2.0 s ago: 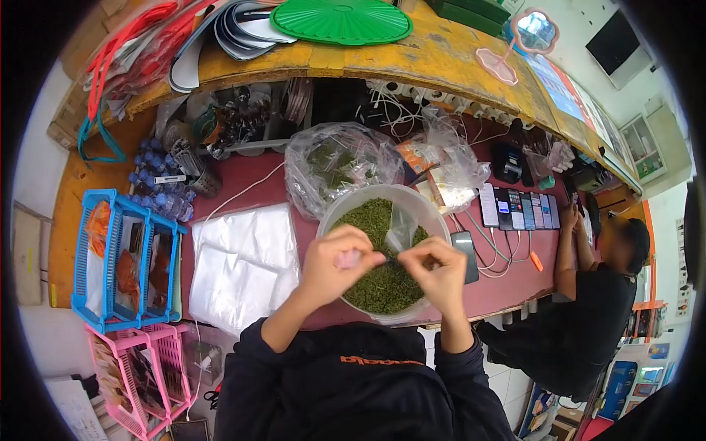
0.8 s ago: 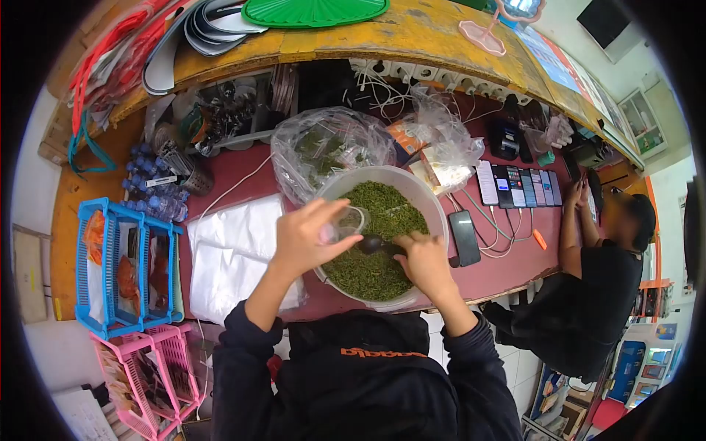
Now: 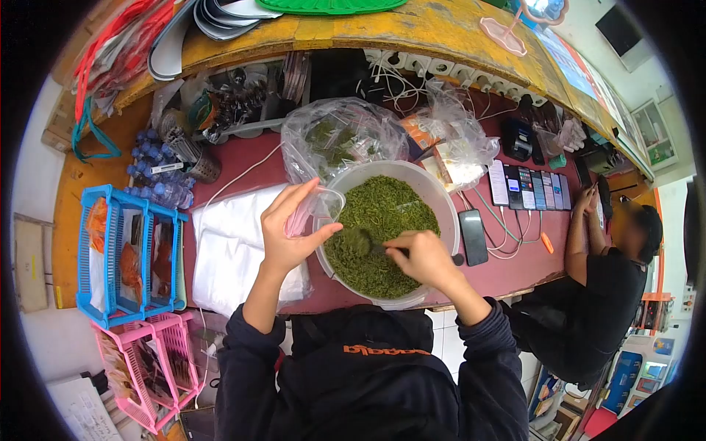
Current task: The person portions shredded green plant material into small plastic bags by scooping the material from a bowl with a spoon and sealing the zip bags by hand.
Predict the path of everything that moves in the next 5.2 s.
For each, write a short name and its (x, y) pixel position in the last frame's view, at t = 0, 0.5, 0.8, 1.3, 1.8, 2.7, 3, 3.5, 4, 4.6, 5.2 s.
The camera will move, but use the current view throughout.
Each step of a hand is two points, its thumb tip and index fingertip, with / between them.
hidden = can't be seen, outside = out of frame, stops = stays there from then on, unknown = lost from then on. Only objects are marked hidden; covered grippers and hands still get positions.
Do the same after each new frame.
black long-handled measuring spoon: (399, 250) (446, 226) (462, 227) hidden hidden (412, 243) (412, 243) (412, 243) (412, 243) (401, 245) (394, 247)
bunch of small empty zip bags with pink strips: (298, 219) (354, 222) (353, 218) (336, 227) (360, 249) (350, 170) (374, 235) (352, 232) (382, 257) (380, 246) (316, 219)
small clear zip bag: (327, 206) (378, 218) (374, 211) (383, 246) (388, 265) hidden hidden hidden hidden hidden hidden
small clear zip bag: hidden hidden hidden hidden hidden hidden hidden (391, 217) (395, 250) (399, 239) (345, 209)
left hand: (340, 227)/(318, 179) (385, 237)/(373, 195) (384, 229)/(366, 188) (364, 228)/(369, 223) (386, 238)/(383, 234) (374, 177)/(364, 140) (397, 211)/(409, 207) (383, 221)/(367, 227) (399, 250)/(388, 252) (397, 252)/(398, 223) (353, 227)/(338, 191)
right hand: (393, 253)/(389, 247) (434, 230)/(431, 218) (460, 227)/(460, 214) (400, 237)/(400, 230) (394, 240)/(398, 238) (400, 214)/(406, 189) (394, 223)/(403, 219) (417, 224)/(412, 213) (397, 253)/(407, 262) (406, 258)/(403, 238) (381, 252)/(378, 247)

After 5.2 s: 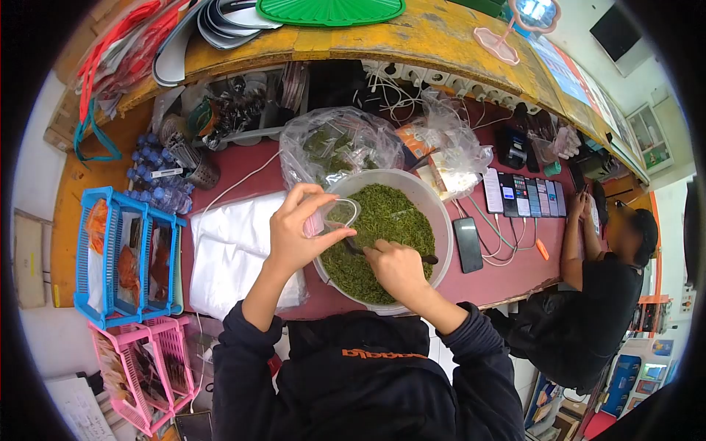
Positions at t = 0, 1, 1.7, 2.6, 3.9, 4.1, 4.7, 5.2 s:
black long-handled measuring spoon: (388, 252) (431, 241) (421, 259) (421, 259) hidden hidden hidden (409, 281)
bunch of small empty zip bags with pink strips: (312, 225) (330, 224) (368, 242) (339, 245) (373, 260) (370, 268) (377, 254) (316, 229)
small clear zip bag: (341, 215) (351, 220) (382, 230) (380, 253) hidden hidden hidden hidden
small clear zip bag: hidden hidden hidden hidden (385, 242) (390, 240) (393, 247) (344, 222)
left hand: (348, 233)/(334, 198) (357, 239)/(348, 201) (388, 244)/(371, 203) (376, 242)/(376, 239) (389, 249)/(382, 250) (385, 260)/(374, 256) (393, 265)/(397, 232) (346, 238)/(338, 201)
right hand: (376, 258)/(373, 254) (425, 249)/(428, 241) (389, 242)/(392, 234) (398, 251)/(402, 251) (388, 255)/(393, 263) (408, 244)/(416, 247) (397, 257)/(399, 242) (405, 280)/(408, 281)

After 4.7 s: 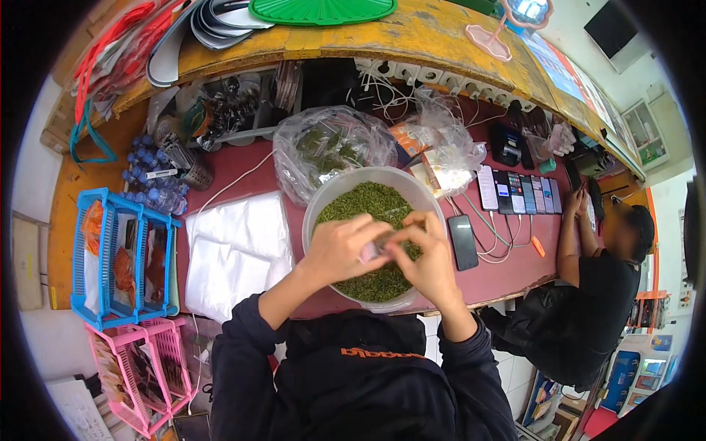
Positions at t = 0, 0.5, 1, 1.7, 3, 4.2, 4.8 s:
black long-handled measuring spoon: hidden (403, 278) (425, 249) (436, 230) (387, 244) (387, 244) (384, 238)
bunch of small empty zip bags with pink strips: (370, 251) (308, 227) (314, 219) (354, 226) (295, 198) (369, 267) (374, 258)
small clear zip bag: (385, 244) (336, 219) (342, 214) (370, 229) (354, 209) hidden hidden
left hand: (386, 262)/(390, 229) (338, 235)/(329, 198) (346, 232)/(336, 192) (378, 240)/(369, 205) (331, 185)/(332, 181) (383, 256)/(374, 257) (390, 262)/(391, 236)
right hand: (390, 254)/(391, 238) (399, 277)/(402, 278) (415, 253)/(420, 249) (433, 235)/(437, 230) (411, 242)/(413, 243) (388, 252)/(396, 258) (391, 260)/(391, 242)

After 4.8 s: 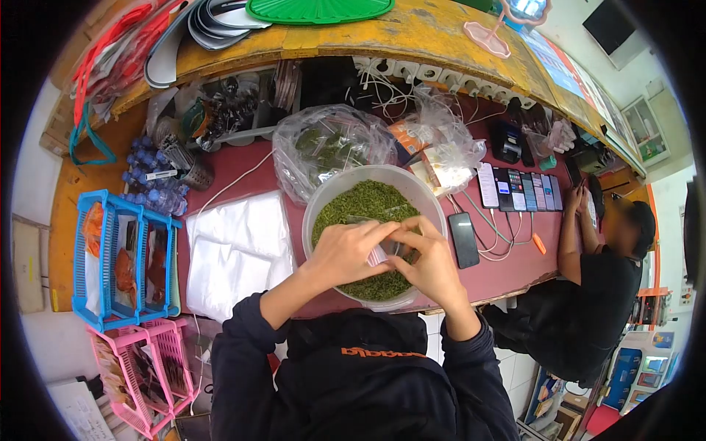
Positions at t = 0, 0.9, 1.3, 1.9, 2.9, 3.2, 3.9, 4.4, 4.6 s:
black long-handled measuring spoon: (384, 237) (381, 230) (397, 237) (388, 258) (435, 243) (435, 217) (439, 272) (412, 236) (423, 247)
bunch of small empty zip bags with pink strips: (374, 257) (291, 220) (272, 223) (276, 227) (313, 220) (324, 294) (306, 232) (332, 290) (298, 261)
small clear zip bag: (389, 247) (321, 210) (300, 211) (304, 217) (339, 211) (354, 279) (330, 219) (359, 274) (327, 246)
left hand: (390, 260)/(390, 234) (332, 229)/(314, 191) (314, 228)/(293, 193) (313, 233)/(293, 195) (347, 229)/(329, 191) (364, 292)/(338, 264) (345, 226)/(321, 200) (373, 286)/(342, 257) (342, 263)/(305, 229)
right hand: (391, 258)/(391, 241) (375, 237)/(366, 227) (383, 247)/(374, 238) (382, 265)/(378, 262) (427, 244)/(425, 239) (429, 216)/(428, 212) (432, 270)/(434, 268) (407, 236)/(409, 238) (414, 247)/(416, 251)

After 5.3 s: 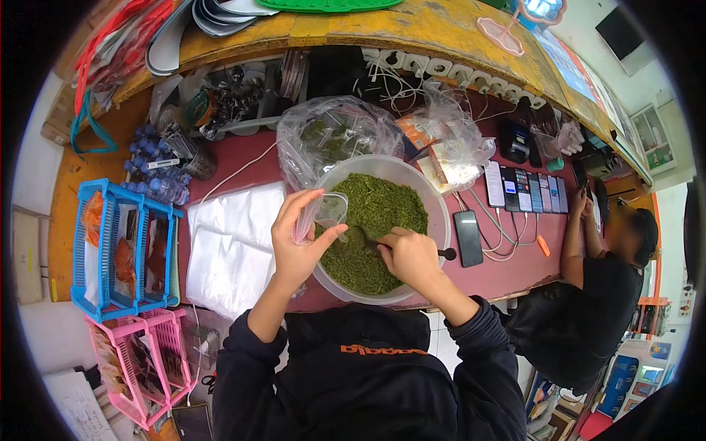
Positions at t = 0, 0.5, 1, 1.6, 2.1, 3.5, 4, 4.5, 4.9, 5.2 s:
black long-handled measuring spoon: (397, 247) (424, 241) (410, 254) (436, 224) (412, 244) hidden hidden hidden hidden (413, 239)
bunch of small empty zip bags with pink strips: (304, 222) (316, 215) (305, 216) (355, 216) (343, 224) (362, 208) (344, 240) (364, 258) (381, 257) (335, 227)
small clear zip bag: (331, 212) (342, 208) (330, 208) (374, 218) (370, 216) hidden hidden hidden hidden hidden
small clear zip bag: hidden hidden hidden hidden hidden hidden (385, 217) (385, 229) (398, 243) (359, 222)
left hand: (343, 228)/(322, 192) (351, 225)/(332, 192) (338, 221)/(321, 186) (387, 228)/(373, 194) (367, 228)/(353, 181) (383, 201)/(391, 190) (379, 233)/(372, 229) (384, 251)/(369, 249) (395, 257)/(393, 230) (362, 237)/(354, 210)
right hand: (386, 246)/(387, 243) (413, 242)/(413, 237) (400, 255)/(401, 250) (431, 225)/(429, 216) (388, 228)/(388, 219) (400, 219)/(404, 197) (409, 233)/(412, 233) (413, 235)/(421, 242) (403, 261)/(399, 240) (408, 246)/(410, 239)

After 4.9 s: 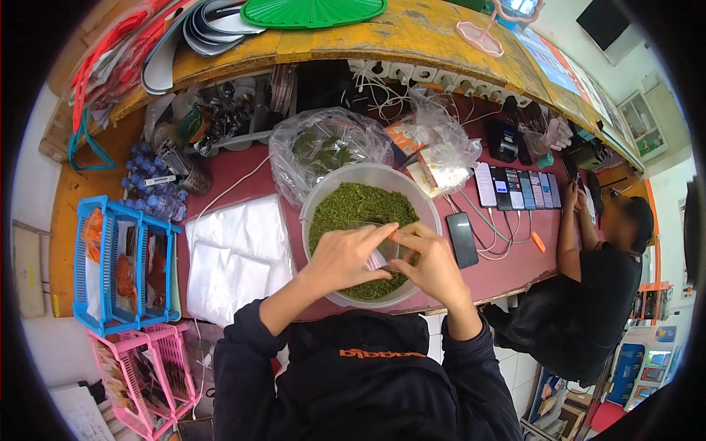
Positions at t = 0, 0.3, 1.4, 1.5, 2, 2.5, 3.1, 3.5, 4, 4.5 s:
black long-handled measuring spoon: hidden (404, 242) (435, 229) (451, 230) (426, 236) (398, 242) stops
bunch of small empty zip bags with pink strips: (374, 260) (328, 234) (352, 229) (347, 228) (327, 237) (340, 249) (352, 221) (351, 244) (335, 232) (356, 272)
small clear zip bag: (389, 246) (351, 228) (368, 230) (362, 227) (363, 247) (373, 255) hidden hidden hidden hidden
small clear zip bag: hidden hidden hidden hidden hidden hidden hidden hidden (384, 227) (371, 238)
left hand: (387, 260)/(384, 234) (354, 242)/(345, 216) (375, 243)/(364, 210) (370, 239)/(356, 208) (354, 239)/(357, 231) (369, 244)/(369, 241) (372, 202)/(380, 196) (363, 220)/(376, 200) (357, 223)/(365, 223) (370, 264)/(359, 262)
right hand: (395, 263)/(390, 244) (400, 250)/(402, 243) (432, 232)/(433, 227) (445, 235)/(448, 228) (382, 249)/(380, 244) (377, 247)/(383, 247) (386, 226)/(390, 215) (399, 225)/(399, 219) (415, 224)/(414, 218) (396, 237)/(404, 244)

